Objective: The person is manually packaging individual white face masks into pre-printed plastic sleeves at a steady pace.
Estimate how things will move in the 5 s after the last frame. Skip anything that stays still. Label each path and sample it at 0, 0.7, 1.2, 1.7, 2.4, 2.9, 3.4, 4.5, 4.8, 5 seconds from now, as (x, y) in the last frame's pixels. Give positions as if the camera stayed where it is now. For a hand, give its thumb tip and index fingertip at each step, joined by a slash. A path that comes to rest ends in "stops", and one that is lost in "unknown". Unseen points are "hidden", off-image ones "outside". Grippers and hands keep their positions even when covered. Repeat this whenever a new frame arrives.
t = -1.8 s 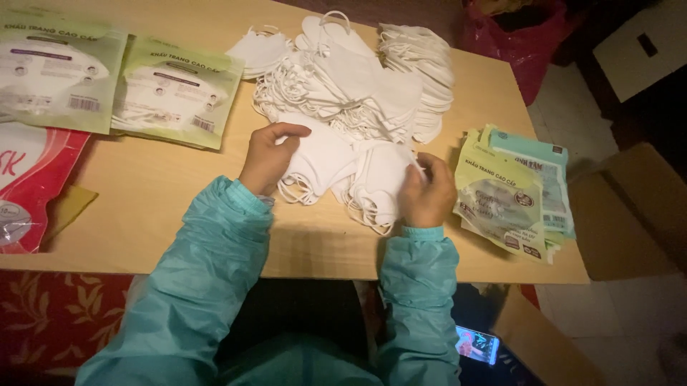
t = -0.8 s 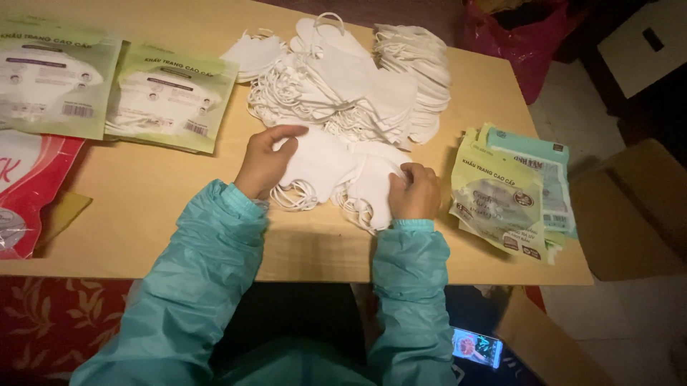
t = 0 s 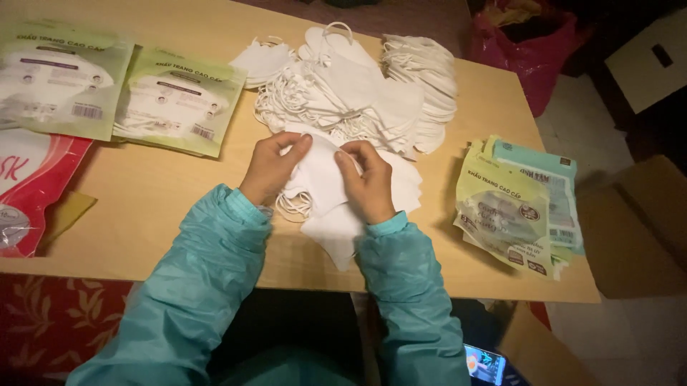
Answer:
white face mask: (320, 172) (308, 150) hidden hidden hidden hidden hidden hidden hidden hidden
white face mask: (335, 231) (338, 227) (329, 179) (321, 169) (311, 153) hidden hidden hidden hidden hidden
white face mask: hidden hidden hidden (376, 190) (391, 165) (345, 172) (342, 169) (347, 164) (333, 174) (364, 156)
stack of white face masks: (311, 177) (308, 163) (317, 175) stops
left hand: (310, 141)/(311, 142) (276, 131)/(270, 107) (315, 153)/(311, 151) (300, 145)/(296, 147) (281, 135)/(259, 95) (324, 155)/(320, 151) (311, 146)/(317, 149) (299, 130)/(318, 139) (318, 146)/(317, 147) (298, 140)/(297, 135)
right hand: (340, 153)/(342, 148) (348, 207)/(350, 199) (356, 160)/(359, 158) (386, 176)/(403, 165) (436, 143)/(440, 144) (373, 146)/(377, 145) (371, 147)/(371, 150) (380, 144)/(385, 141) (364, 152)/(367, 151) (404, 141)/(407, 140)

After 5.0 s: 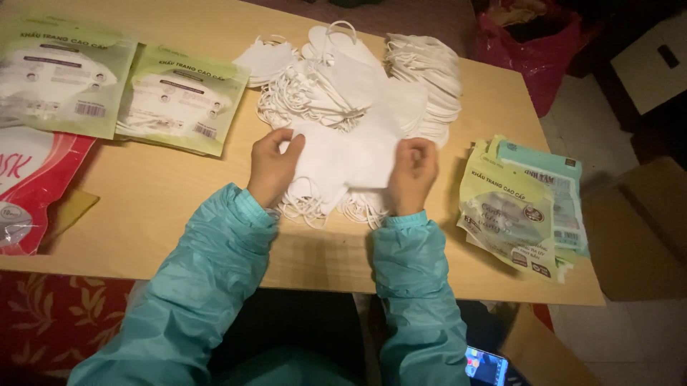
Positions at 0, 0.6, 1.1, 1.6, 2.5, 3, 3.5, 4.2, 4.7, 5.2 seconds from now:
white face mask: (367, 155) (333, 174) (329, 167) (329, 167) hidden hidden hidden hidden hidden hidden
white face mask: hidden hidden (383, 181) (389, 174) (328, 167) (322, 168) hidden hidden hidden hidden
white face mask: hidden hidden hidden hidden (382, 184) (397, 143) (330, 165) stops
left hand: (300, 139)/(299, 135) (328, 152)/(323, 142) (304, 149)/(312, 138) (301, 148)/(309, 138) (305, 148)/(301, 118) (302, 149)/(309, 139) (305, 150)/(305, 127) (305, 156)/(314, 147) stops
right hand: (408, 140)/(411, 140) (358, 152)/(364, 150) (386, 179)/(409, 169) (414, 153)/(418, 153) (380, 175)/(407, 163) (434, 144)/(441, 144) (382, 170)/(404, 160) (381, 186)/(395, 175) (381, 185)/(394, 170) (398, 167)/(408, 168)

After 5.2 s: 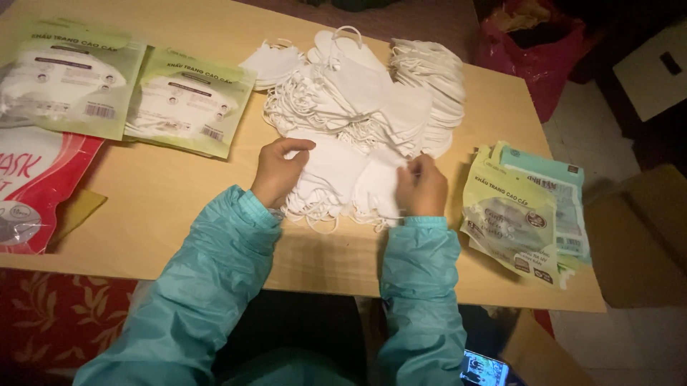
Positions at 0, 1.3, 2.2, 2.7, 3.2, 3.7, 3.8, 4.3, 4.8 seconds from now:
white face mask: (382, 180) (402, 151) (332, 167) (329, 159) hidden hidden hidden hidden hidden
white face mask: hidden hidden hidden hidden (381, 182) (388, 168) (353, 176) (330, 168) (331, 173)
left hand: (306, 156)/(315, 146) (302, 140)/(299, 146) (309, 150)/(304, 146) (304, 139)/(301, 136) (291, 145)/(283, 102) (302, 131)/(316, 131) (317, 140)/(330, 140) (306, 152)/(295, 111) (302, 155)/(318, 146)
right hand: (400, 170)/(409, 171) (420, 148)/(441, 140) (376, 184)/(404, 169) (406, 165)/(410, 165) (390, 187)/(409, 174) (406, 157)/(412, 155) (370, 164)/(379, 157) (381, 182)/(404, 172) (401, 171)/(408, 171)

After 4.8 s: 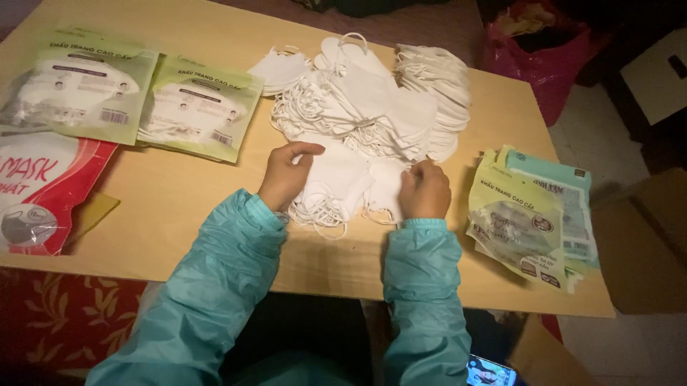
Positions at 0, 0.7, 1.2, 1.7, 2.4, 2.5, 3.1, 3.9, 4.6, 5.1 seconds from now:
white face mask: (386, 184) (349, 188) (358, 187) (357, 182) (396, 171) (367, 174) hidden hidden hidden hidden
stack of white face masks: (331, 182) (331, 182) (327, 181) (329, 181) (331, 178) (325, 178) (304, 147) (379, 190) (394, 188) (411, 186)
white face mask: hidden hidden hidden hidden hidden hidden hidden (391, 186) (365, 175) (350, 179)
left hand: (309, 158)/(324, 150) (327, 153)/(333, 155) (311, 147)/(317, 151) (313, 148)/(325, 141) (307, 143)/(311, 148) (310, 137)/(315, 149) (286, 130)/(288, 131) (306, 146)/(295, 116) (318, 137)/(324, 145) (313, 141)/(315, 147)
right hand: (406, 174)/(413, 174) (372, 158)/(378, 157) (378, 166)/(387, 165) (381, 161)/(385, 159) (418, 151)/(419, 153) (398, 150)/(402, 150) (345, 165)/(369, 148) (393, 180)/(422, 161) (396, 153)/(404, 150) (371, 165)/(388, 155)

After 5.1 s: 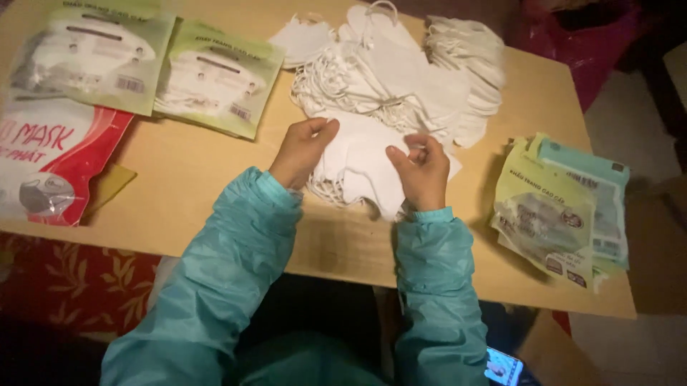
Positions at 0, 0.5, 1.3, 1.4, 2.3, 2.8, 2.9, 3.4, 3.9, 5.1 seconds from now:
white face mask: (370, 163) (365, 162) (365, 162) (365, 165) (439, 162) (363, 171) (363, 171) (368, 159) (353, 151) (353, 151)
left hand: (333, 121)/(335, 127) (330, 120)/(327, 123) (338, 122)/(339, 124) (338, 122)/(338, 125) (334, 127)/(332, 119) (352, 142)/(347, 136) (349, 139)/(345, 135) (335, 124)/(344, 120) (341, 142)/(333, 88) (337, 137)/(326, 87)
right hand: (393, 149)/(411, 140) (381, 151)/(397, 133) (379, 150)/(394, 132) (375, 154)/(390, 136) (424, 144)/(428, 145) (385, 148)/(389, 143) (381, 149)/(392, 141) (395, 141)/(406, 135) (423, 148)/(444, 141) (416, 162)/(440, 157)

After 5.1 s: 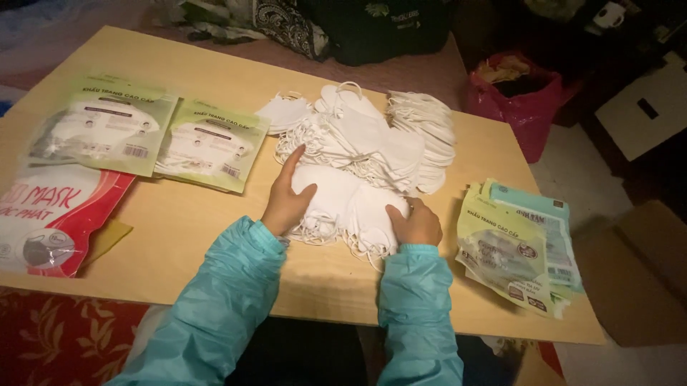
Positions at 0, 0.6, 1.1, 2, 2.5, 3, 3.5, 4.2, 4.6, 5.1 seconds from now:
stack of white face masks: (376, 217) (376, 217) (376, 217) (376, 217) (376, 217) (375, 213) (374, 209) (331, 195) (337, 197) (348, 187)
white face mask: (378, 212) (364, 198) (332, 196) hidden hidden hidden hidden hidden hidden hidden
white face mask: hidden hidden (376, 216) (355, 193) (335, 197) hidden hidden hidden hidden hidden
white face mask: hidden hidden hidden (347, 238) (392, 219) (351, 212) (333, 198) hidden hidden hidden
left hand: (314, 186)/(303, 146) (318, 172)/(322, 177) (310, 183)/(316, 167) (332, 183)/(330, 182) (311, 184)/(319, 164) (342, 199)/(341, 189) (307, 187)/(314, 177) (317, 174)/(324, 188) (320, 175)/(326, 189) (330, 185)/(329, 192)
right hand: (386, 206)/(408, 200) (394, 186)/(400, 185) (383, 208)/(405, 203) (390, 184)/(395, 183) (424, 178)/(412, 190) (395, 183)/(390, 189) (393, 212)/(400, 212) (364, 205)/(380, 187) (360, 218)/(368, 218) (362, 215)/(381, 190)

